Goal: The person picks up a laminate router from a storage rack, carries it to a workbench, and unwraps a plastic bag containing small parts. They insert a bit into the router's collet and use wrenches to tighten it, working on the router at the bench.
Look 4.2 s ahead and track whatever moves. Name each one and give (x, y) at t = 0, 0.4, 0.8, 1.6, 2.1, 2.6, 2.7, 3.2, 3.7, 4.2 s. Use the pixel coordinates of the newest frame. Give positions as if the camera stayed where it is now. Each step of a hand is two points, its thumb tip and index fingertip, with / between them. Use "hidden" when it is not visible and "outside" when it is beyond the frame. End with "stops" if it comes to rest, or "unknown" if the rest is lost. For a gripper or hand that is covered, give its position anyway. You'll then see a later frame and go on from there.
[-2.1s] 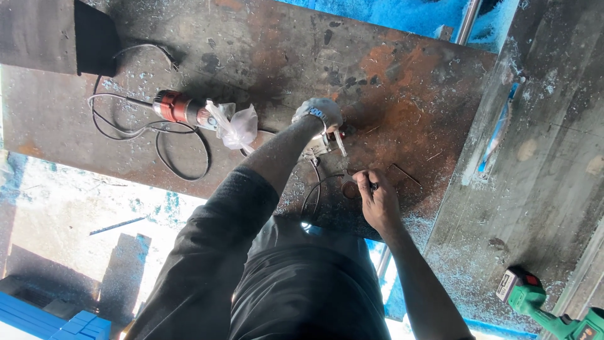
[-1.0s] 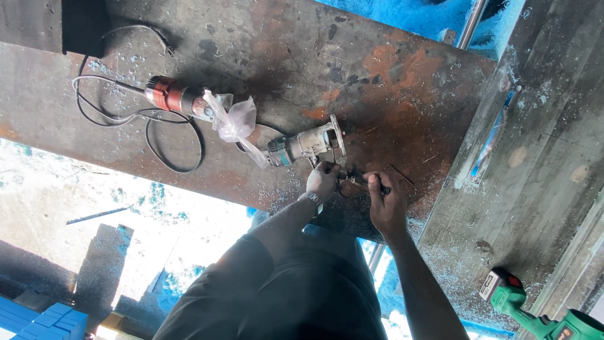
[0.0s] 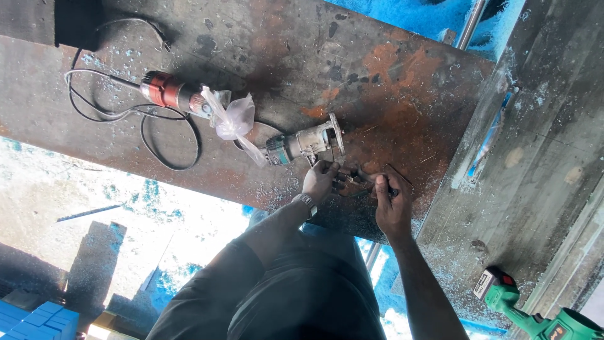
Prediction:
larger open-end wrench: (375, 181) (361, 176) (361, 173) (362, 173) (364, 174) (343, 160) (340, 159) (338, 158) (340, 157) (337, 151)
left hand: (346, 165)/(344, 170) (339, 165)/(337, 168) (335, 152)/(336, 162) (344, 164)/(341, 172) (339, 164)/(338, 167) (342, 160)/(340, 166) (342, 158)/(340, 166) (343, 155)/(341, 164) (338, 154)/(336, 164) (341, 160)/(337, 168)
right hand: (383, 179)/(373, 182) (369, 182)/(360, 174) (369, 181)/(361, 172) (371, 182)/(364, 172) (372, 182)/(363, 173) (343, 170)/(339, 160) (341, 168)/(336, 158) (341, 167)/(337, 158) (343, 166)/(340, 158) (336, 157)/(335, 150)

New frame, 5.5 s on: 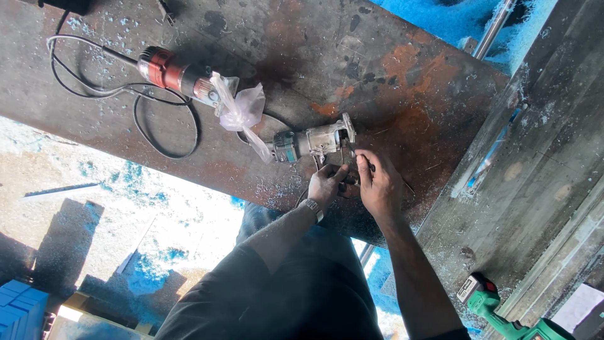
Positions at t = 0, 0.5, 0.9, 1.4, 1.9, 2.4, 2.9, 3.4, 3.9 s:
larger open-end wrench: (357, 154) (353, 150) (350, 149) (352, 150) (352, 155) (348, 129) (365, 148) (355, 155) (354, 156)
left hand: (354, 167)/(350, 174) (353, 169)/(347, 177) (352, 160)/(350, 170) (345, 148)/(342, 161) (352, 153)/(348, 165) (347, 161)/(345, 165) (350, 156)/(350, 164) (346, 152)/(346, 162) (344, 143)/(341, 153)
right hand: (360, 159)/(358, 155) (351, 153)/(350, 146) (351, 152)/(350, 145) (354, 153)/(352, 148) (353, 159)/(350, 150) (346, 121)/(352, 125) (374, 141)/(368, 145) (360, 161)/(357, 156) (355, 173)/(353, 162)

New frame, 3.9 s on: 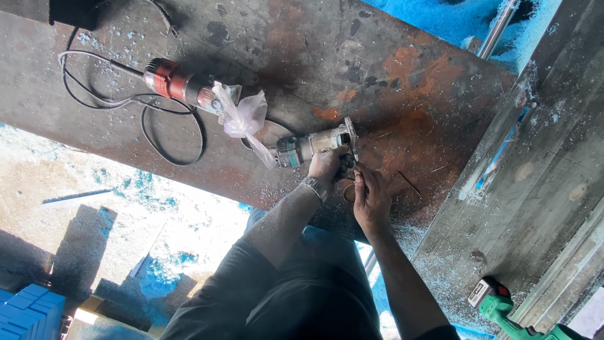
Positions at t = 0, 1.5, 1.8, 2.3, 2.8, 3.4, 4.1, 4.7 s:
larger open-end wrench: (355, 161) (355, 162) (356, 164) (353, 145) (357, 139) (353, 156) (357, 149) (353, 155)
left hand: (346, 147)/(343, 157) (351, 152)/(351, 162) (347, 149)/(346, 163) (354, 156)/(352, 165) (352, 160)/(353, 169) (345, 147)/(347, 161) (353, 156)/(353, 166) (352, 156)/(351, 166)
right hand: (356, 177)/(354, 167) (360, 169)/(357, 160) (356, 172)/(354, 161) (350, 144)/(353, 140) (360, 126)/(359, 131) (356, 169)/(353, 159) (360, 138)/(357, 139) (354, 158)/(352, 150)

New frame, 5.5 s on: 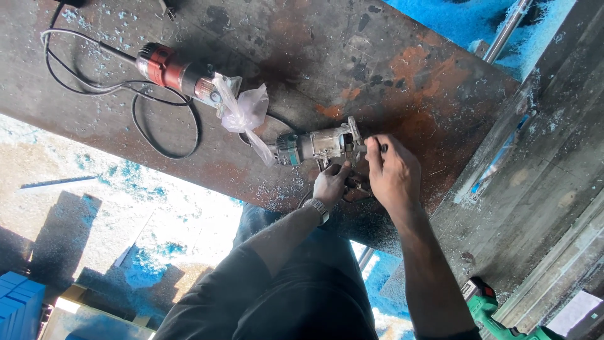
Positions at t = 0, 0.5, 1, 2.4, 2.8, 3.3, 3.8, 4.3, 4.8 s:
larger open-end wrench: (366, 149) (361, 162) (356, 155) (359, 159) (357, 141) (353, 166) (350, 155) (349, 157) (399, 160)
left hand: (356, 163)/(354, 171) (354, 152)/(351, 169) (357, 155)/(354, 169) (354, 155)/(353, 169) (357, 164)/(355, 174) (351, 169)/(349, 175) (340, 173)/(343, 179) (344, 180)/(344, 181) (354, 167)/(350, 178)
right hand: (372, 139)/(370, 143) (363, 169)/(361, 161) (359, 157)/(357, 151) (361, 167)/(359, 158) (360, 134)/(359, 135) (350, 176)/(349, 167) (340, 160)/(346, 150) (338, 155)/(335, 164) (395, 154)/(386, 156)

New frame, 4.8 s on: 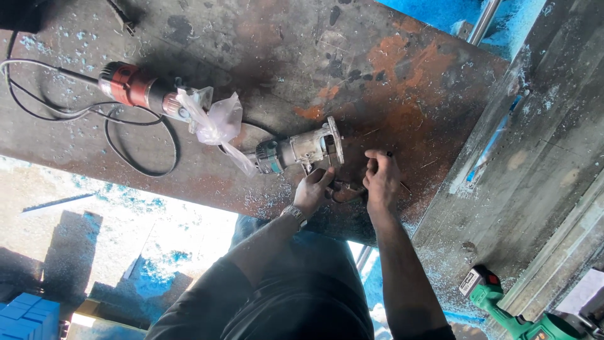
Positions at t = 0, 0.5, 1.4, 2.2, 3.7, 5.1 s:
larger open-end wrench: (380, 158) (364, 154) (367, 155) (343, 173) (343, 174) (353, 140)
small thin wrench: (329, 161) (330, 160) (329, 162) (331, 163) (326, 159) (322, 187)
left hand: (336, 169)/(335, 179) (341, 168)/(339, 179) (339, 169)/(338, 179) (335, 169)/(334, 178) (332, 162)/(333, 173) (324, 206)/(319, 206)
right hand: (376, 152)/(368, 155) (372, 174)/(367, 174) (369, 172)/(355, 182) (354, 191)/(347, 199) (354, 194)/(355, 194) (343, 151)/(348, 156)

